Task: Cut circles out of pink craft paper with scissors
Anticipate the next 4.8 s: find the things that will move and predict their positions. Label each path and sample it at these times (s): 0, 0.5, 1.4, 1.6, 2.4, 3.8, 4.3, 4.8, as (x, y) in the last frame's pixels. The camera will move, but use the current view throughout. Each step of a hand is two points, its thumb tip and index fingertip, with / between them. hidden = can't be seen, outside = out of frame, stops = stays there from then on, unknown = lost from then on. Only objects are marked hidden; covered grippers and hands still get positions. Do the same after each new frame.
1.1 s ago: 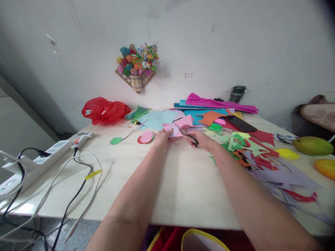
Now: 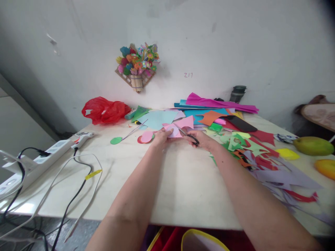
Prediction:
black-handled scissors: (189, 136) (189, 136) (190, 137) (190, 137) (190, 137) (191, 138) (193, 139) (195, 147)
pink craft paper sheet: (180, 124) (180, 125) (181, 126) (181, 126) (181, 127) (181, 128) (172, 120) (180, 127)
lilac paper circle: (174, 130) (174, 130) (173, 131) (173, 131) (172, 133) (172, 133) (167, 128) (173, 134)
left hand: (174, 129)/(173, 129) (175, 130)/(174, 130) (173, 130)/(172, 130) (174, 131)/(173, 130) (173, 131)/(173, 130) (173, 131)/(172, 130) (166, 126)/(166, 127) (174, 131)/(169, 132)
right hand: (183, 137)/(185, 139) (183, 137)/(185, 139) (184, 138)/(185, 140) (184, 139)/(187, 141) (185, 139)/(187, 141) (184, 143)/(190, 143) (190, 144)/(190, 142) (190, 138)/(192, 141)

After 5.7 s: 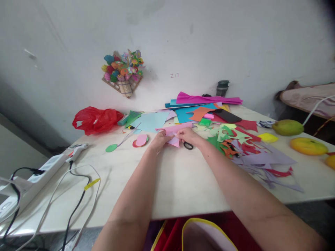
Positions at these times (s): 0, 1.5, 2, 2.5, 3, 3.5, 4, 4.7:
black-handled scissors: (187, 144) (187, 144) (187, 143) (197, 132) (192, 126) (182, 134) (180, 136) (175, 137)
lilac paper circle: (170, 137) (166, 129) (164, 130) (161, 131) (162, 132) stops
left hand: (175, 136)/(172, 135) (169, 127)/(168, 129) (166, 126)/(163, 128) (162, 127)/(160, 127) (163, 129)/(161, 129) (163, 130)/(161, 128) (165, 130)/(163, 129) (166, 130)/(164, 129)
right hand: (175, 136)/(178, 139) (175, 133)/(179, 138) (186, 143)/(185, 140) (198, 132)/(199, 129) (185, 123)/(187, 125) (178, 130)/(182, 137) (177, 131)/(182, 140) (170, 132)/(172, 139)

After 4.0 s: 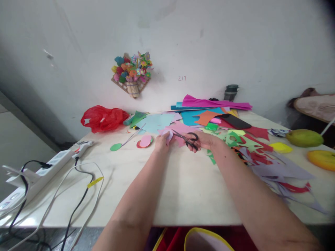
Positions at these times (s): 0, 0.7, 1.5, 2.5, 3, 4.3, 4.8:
black-handled scissors: (186, 139) (181, 141) (178, 140) (179, 142) (179, 141) stops
right hand: (182, 134)/(187, 144) (176, 135)/(177, 142) (174, 135)/(176, 143) (172, 138)/(176, 143) (172, 140)/(176, 143) (174, 140)/(178, 143) (175, 140)/(179, 143)

